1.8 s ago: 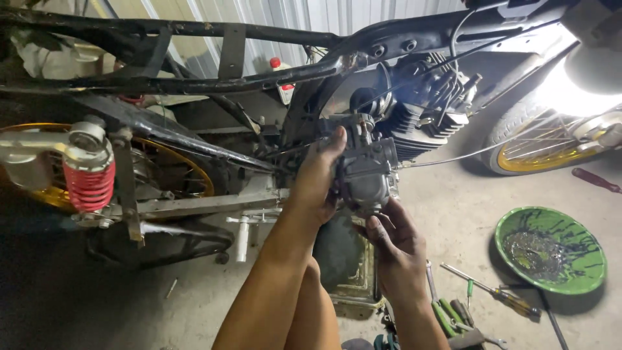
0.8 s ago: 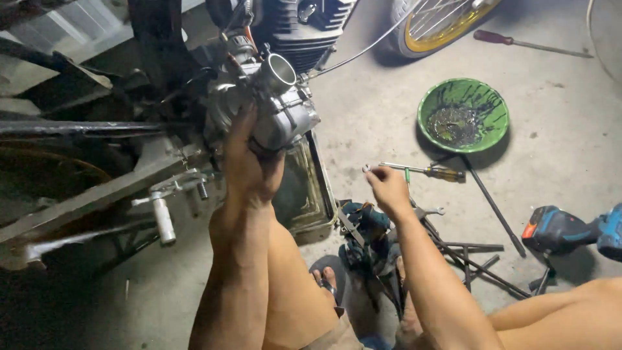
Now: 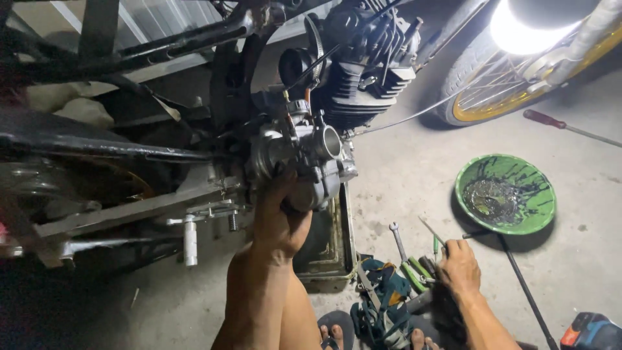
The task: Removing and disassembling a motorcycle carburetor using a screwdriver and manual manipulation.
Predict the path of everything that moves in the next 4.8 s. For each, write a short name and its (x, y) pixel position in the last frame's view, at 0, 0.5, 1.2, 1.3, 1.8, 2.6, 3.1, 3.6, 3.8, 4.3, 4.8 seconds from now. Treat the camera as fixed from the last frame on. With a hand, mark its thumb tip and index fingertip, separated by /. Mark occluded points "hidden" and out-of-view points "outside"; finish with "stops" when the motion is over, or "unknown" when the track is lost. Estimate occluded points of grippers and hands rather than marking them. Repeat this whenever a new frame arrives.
silver carburetor: (306, 163) (303, 154) (320, 157) (321, 157) (315, 154) (312, 163) (317, 160) (311, 157) (311, 153) (317, 164) (316, 164)
long screwdriver with yellow and black handle: (443, 245) (400, 299) (411, 226) (439, 231) (597, 262) (448, 258) (387, 248) (365, 278) (349, 283) (362, 274) (346, 283)
black throttle cable with carburetor cap and slide: (297, 107) (296, 95) (300, 105) (300, 106) (294, 101) (295, 106) (295, 106) (315, 121) (312, 117) (318, 129) (315, 129)
left hand: (292, 174)/(288, 159) (290, 163)/(298, 154) (308, 170)/(315, 161) (304, 170)/(317, 163) (294, 170)/(307, 159) (292, 174)/(305, 164) (302, 181)/(306, 161) (325, 172)/(294, 141) (322, 167)/(289, 147) (321, 177)/(292, 158) (318, 176)/(295, 159)
right hand: (443, 256)/(446, 247) (410, 279)/(399, 280) (431, 177)/(432, 176) (470, 181)/(491, 169) (555, 234)/(537, 185) (486, 192)/(468, 194) (375, 202)/(375, 187) (369, 286)/(385, 245) (357, 291)/(363, 255) (366, 276)/(365, 247) (352, 285)/(349, 256)

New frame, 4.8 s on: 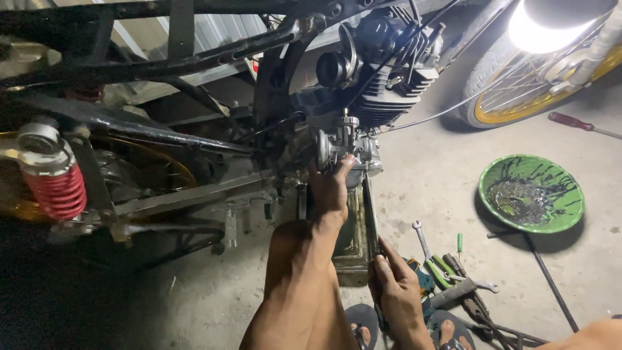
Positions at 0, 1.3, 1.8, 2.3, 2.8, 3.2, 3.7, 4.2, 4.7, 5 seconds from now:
silver carburetor: (348, 152) (387, 183) (388, 184) (390, 183) (393, 185) (395, 188) (403, 183) (391, 185) (396, 188) (391, 191)
long screwdriver with yellow and black handle: (378, 245) hidden hidden hidden hidden hidden (441, 289) stops
LED bulb work lamp: (554, 20) (563, 8) (515, 0) outside outside outside outside stops
black throttle cable with carburetor cap and slide: (348, 121) (396, 160) (394, 161) (398, 163) (402, 164) (404, 167) (414, 160) (401, 164) (410, 164) (417, 169)
left hand: (350, 161)/(328, 149) (395, 194)/(376, 175) (396, 200)/(381, 186) (398, 199)/(382, 187) (402, 201)/(379, 191) (406, 203)/(377, 193) (408, 195)/(397, 180) (397, 198)/(388, 180) (402, 198)/(389, 184) (403, 208)/(387, 192)
right hand: (379, 261)/(377, 236) outside outside outside outside outside (548, 63)/(553, 62) (559, 88)/(571, 83) (408, 159)/(415, 162) (398, 162)/(414, 181)

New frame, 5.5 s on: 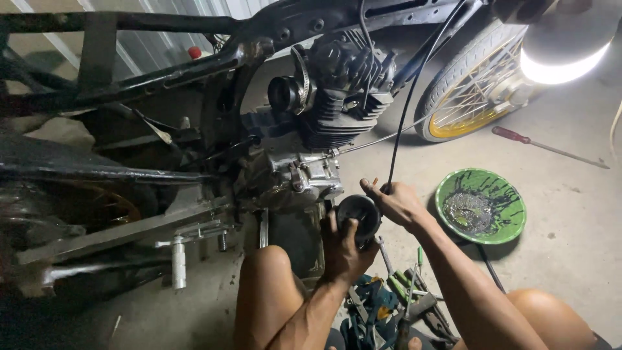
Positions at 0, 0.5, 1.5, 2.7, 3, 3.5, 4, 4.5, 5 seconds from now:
silver carburetor: (360, 217) (363, 213) (367, 236) (360, 254) (359, 254) (355, 263) (350, 243) (349, 230) (371, 228)
black throttle cable with carburetor cap and slide: (386, 192) (391, 188) (386, 200) (386, 223) (381, 211) (380, 190) (388, 162) (371, 152) (371, 152)
left hand: (372, 237)/(359, 228) (374, 238)/(361, 227) (354, 232)/(360, 231) (348, 235)/(346, 254) (341, 244)/(337, 259) (342, 266)/(341, 256) (346, 248)/(343, 240) (349, 234)/(341, 223) (367, 221)/(350, 215)
right hand: (366, 185)/(379, 205) (368, 185)/(385, 200) (382, 205)/(381, 190) (387, 227)/(367, 195) (374, 204)/(370, 196) (373, 173)/(368, 172) (378, 158)/(378, 153) (381, 162)/(383, 161) (395, 320)/(412, 315)

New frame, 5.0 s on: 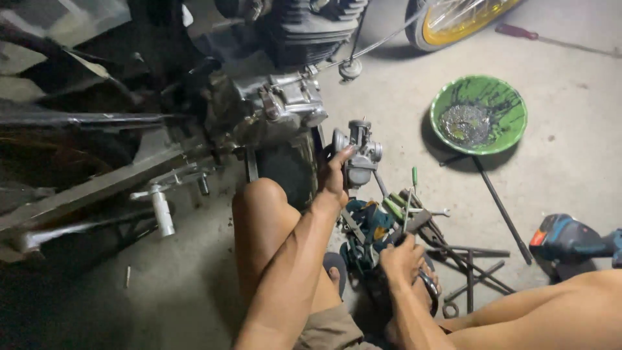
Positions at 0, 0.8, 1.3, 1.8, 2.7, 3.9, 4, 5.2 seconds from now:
silver carburetor: (358, 156) (341, 142) (340, 146) (341, 144) (342, 146) (342, 145) (343, 144) (330, 155)
long screwdriver with yellow and black handle: (403, 235) (361, 234) (361, 228) (359, 225) (357, 227) (357, 225) (357, 226) (359, 240)
left hand: (352, 148)/(335, 146) (326, 136)/(335, 133) (323, 144)/(331, 134) (323, 142)/(334, 135) (323, 139)/(345, 131) (322, 139)/(347, 130) (322, 139)/(345, 131) (320, 151)/(331, 149)
right hand: (391, 243)/(408, 236) (364, 255)/(372, 229) (363, 247)/(366, 220) (362, 245)/(365, 219) (362, 244)/(361, 217) (362, 244)/(362, 217) (362, 243)/(362, 216) (377, 238)/(362, 218)

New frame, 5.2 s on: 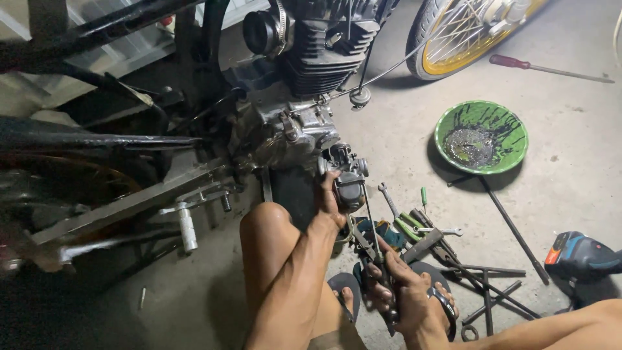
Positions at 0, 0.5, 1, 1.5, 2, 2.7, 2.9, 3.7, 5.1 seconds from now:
silver carburetor: (345, 176) (344, 177) (342, 179) (348, 188) (347, 189) (346, 184) (338, 182) (334, 178) (314, 185)
long screwdriver with yellow and black handle: (377, 251) (378, 246) (373, 253) (360, 267) (360, 268) (361, 262) (369, 253) (368, 239) (345, 236)
left hand: (335, 172)/(345, 170) (333, 171)/(348, 175) (333, 179)/(329, 170) (341, 187)/(332, 170) (340, 191)/(329, 171) (338, 177)/(325, 169) (337, 174)/(323, 170) (345, 172)/(315, 162) (320, 187)/(285, 171)
right hand: (393, 252)/(378, 234) (381, 256)/(382, 233) (379, 264)/(369, 243) (347, 281)/(357, 279) (361, 261)/(354, 261) (367, 235)/(352, 236) (368, 233)/(359, 228) (361, 233)/(369, 231) (340, 231)/(340, 228)

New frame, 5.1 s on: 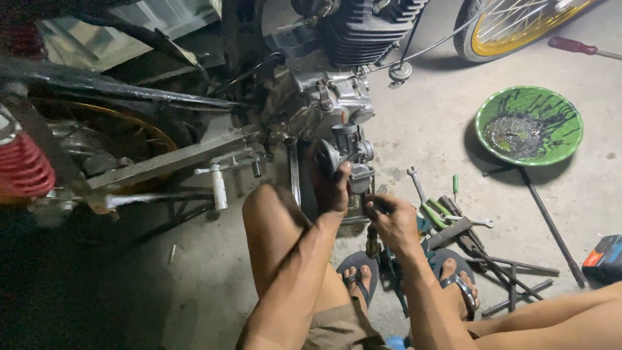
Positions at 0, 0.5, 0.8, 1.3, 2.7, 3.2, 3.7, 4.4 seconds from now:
silver carburetor: (346, 157) (351, 155) (353, 153) (369, 148) (348, 131) (345, 131) (345, 132) (361, 139)
long screwdriver with yellow and black handle: (372, 212) (402, 225) (397, 244) (393, 246) (393, 210) (387, 211) (386, 212) (393, 214)
left hand: (353, 160)/(318, 142) (351, 155)/(317, 138) (352, 152)/(317, 135) (364, 162)/(341, 134) (322, 130)/(363, 104) (319, 132)/(352, 102) (323, 130)/(363, 111) (335, 136)/(349, 129)
right hand: (367, 207)/(368, 204) (399, 215)/(397, 214) (392, 248)/(395, 249) (389, 258)/(392, 255) (396, 233)/(397, 208) (390, 228)/(388, 205) (394, 224)/(385, 204) (385, 228)/(397, 209)

